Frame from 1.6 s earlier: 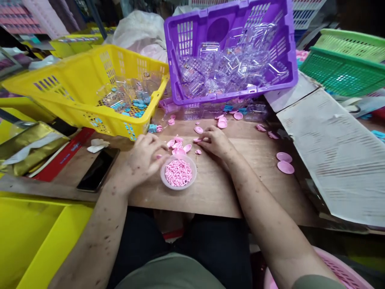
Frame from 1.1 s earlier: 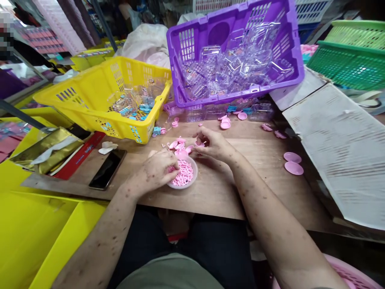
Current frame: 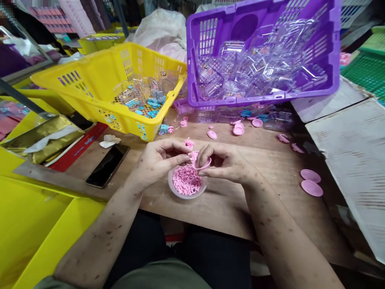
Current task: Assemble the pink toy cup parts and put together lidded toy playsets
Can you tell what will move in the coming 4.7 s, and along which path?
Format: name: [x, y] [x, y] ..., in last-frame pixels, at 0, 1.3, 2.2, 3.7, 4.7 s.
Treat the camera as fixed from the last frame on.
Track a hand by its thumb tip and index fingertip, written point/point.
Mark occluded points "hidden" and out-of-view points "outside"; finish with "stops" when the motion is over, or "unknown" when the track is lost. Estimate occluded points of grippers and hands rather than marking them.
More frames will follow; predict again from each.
pink toy cup shell: [212, 135] hidden [201, 160] [191, 160] hidden
left hand: [196, 159]/[190, 152] [173, 157]/[174, 152] [179, 159]/[183, 156] [188, 159]/[186, 153] [171, 150]/[173, 147]
right hand: [198, 176]/[204, 169] [207, 147]/[203, 139] [193, 168]/[193, 163] [191, 173]/[190, 170] [237, 138]/[236, 134]

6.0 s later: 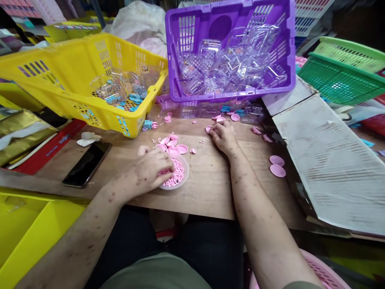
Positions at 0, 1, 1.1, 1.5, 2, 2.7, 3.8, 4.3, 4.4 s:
pink toy cup shell: [209, 129] [183, 145] [183, 144] [183, 144] [183, 147] [183, 147] hidden hidden hidden
pink toy cup shell: hidden [213, 120] [213, 120] [213, 120] [213, 120] [213, 120] [191, 135] [178, 149] [176, 149]
left hand: [170, 172]/[170, 175] [178, 135]/[175, 127] [178, 136]/[176, 130] [179, 141]/[177, 137] [180, 142]/[178, 140] [179, 145]/[178, 146] [167, 171]/[168, 169] [168, 154]/[169, 152] [168, 148]/[167, 143]
right hand: [210, 131]/[209, 131] [180, 152]/[181, 148] [180, 151]/[181, 148] [181, 151]/[181, 148] [181, 154]/[180, 151] [180, 155]/[179, 142] [190, 140]/[190, 138] [178, 156]/[178, 155] [177, 158]/[177, 157]

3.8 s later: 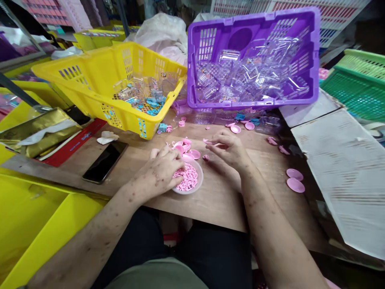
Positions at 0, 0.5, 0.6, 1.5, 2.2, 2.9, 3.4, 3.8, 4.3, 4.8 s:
pink toy cup shell: [208, 142] [198, 155] [196, 155] [193, 158] [191, 162] [187, 162] [186, 161] [187, 156] hidden hidden
left hand: [180, 175]/[182, 173] [186, 159]/[186, 157] [186, 153]/[185, 148] [187, 154]/[183, 152] [190, 157]/[183, 152] [180, 161]/[187, 152] [179, 160]/[186, 159] [183, 159]/[186, 158] [176, 144]/[178, 142] [178, 158]/[180, 155]
right hand: [206, 146]/[205, 144] [195, 162]/[195, 160] [194, 164]/[194, 162] [192, 170]/[191, 168] [189, 177]/[191, 171] [187, 174]/[188, 171] [188, 174]/[187, 171] [188, 170]/[191, 168] [218, 137]/[219, 129] [231, 137]/[232, 137]

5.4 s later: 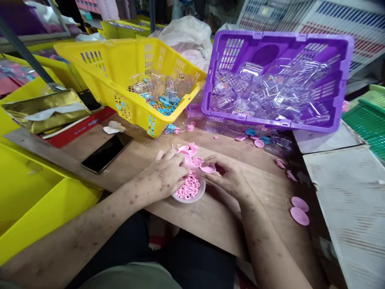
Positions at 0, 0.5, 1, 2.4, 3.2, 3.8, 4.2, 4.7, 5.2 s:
pink toy cup shell: [241, 138] [241, 138] [241, 138] [241, 138] [246, 146] [212, 171] [209, 176] [208, 179] [205, 181]
left hand: [184, 179]/[183, 178] [186, 173]/[183, 174] [200, 165]/[193, 161] [201, 173]/[199, 173] [183, 160]/[186, 156] [183, 169]/[188, 165] [199, 166]/[200, 160] [198, 173]/[202, 170] [197, 174]/[201, 172]
right hand: [200, 174]/[203, 167] [201, 183]/[199, 181] [199, 186]/[198, 183] [204, 192]/[199, 180] [239, 144]/[241, 148] [205, 183]/[207, 177] [203, 190]/[204, 183] [203, 191]/[203, 185] [202, 193]/[202, 188]

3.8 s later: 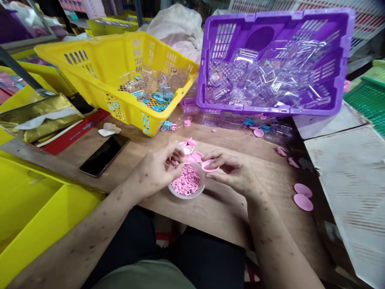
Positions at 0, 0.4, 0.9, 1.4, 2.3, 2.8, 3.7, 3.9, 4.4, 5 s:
pink toy cup shell: [210, 165] [208, 171] [207, 174] [204, 176] [203, 175] [215, 148] [214, 154] hidden hidden hidden
pink oval toy lid: [303, 202] [303, 202] [303, 202] [303, 202] [303, 202] [303, 202] [218, 168] [186, 166] [195, 166] [193, 169]
left hand: [181, 165]/[186, 161] [196, 161]/[197, 155] [196, 168]/[200, 165] [195, 169]/[199, 167] [193, 171]/[198, 175] [178, 172]/[179, 170] [183, 171]/[180, 172] [179, 164]/[178, 166] [187, 158]/[190, 154] [194, 162]/[192, 158]
right hand: [204, 177]/[206, 171] [202, 185]/[202, 178] [202, 187]/[202, 180] [201, 188]/[201, 183] [199, 187]/[200, 182] [210, 155]/[212, 144] [217, 176]/[215, 175] [190, 176]/[188, 173] [191, 176]/[192, 172] [191, 179]/[190, 177]

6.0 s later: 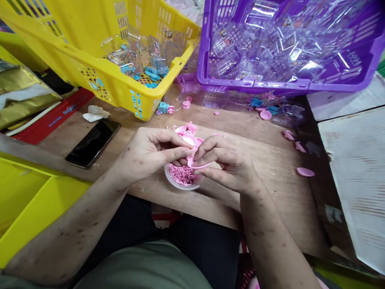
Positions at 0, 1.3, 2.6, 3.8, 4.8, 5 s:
pink oval toy lid: [306, 172] hidden [208, 135] hidden hidden hidden
pink toy cup shell: hidden hidden hidden hidden [243, 142] [200, 151]
left hand: [197, 152]/[193, 149] [185, 163]/[183, 168] [211, 128]/[206, 122] [196, 143]/[200, 126] [190, 146]/[192, 140] [186, 144]/[188, 140]
right hand: [194, 174]/[194, 170] [295, 173]/[299, 165] [205, 139]/[205, 139] [202, 139]/[206, 134] [231, 148]/[241, 146] [198, 162]/[198, 160]

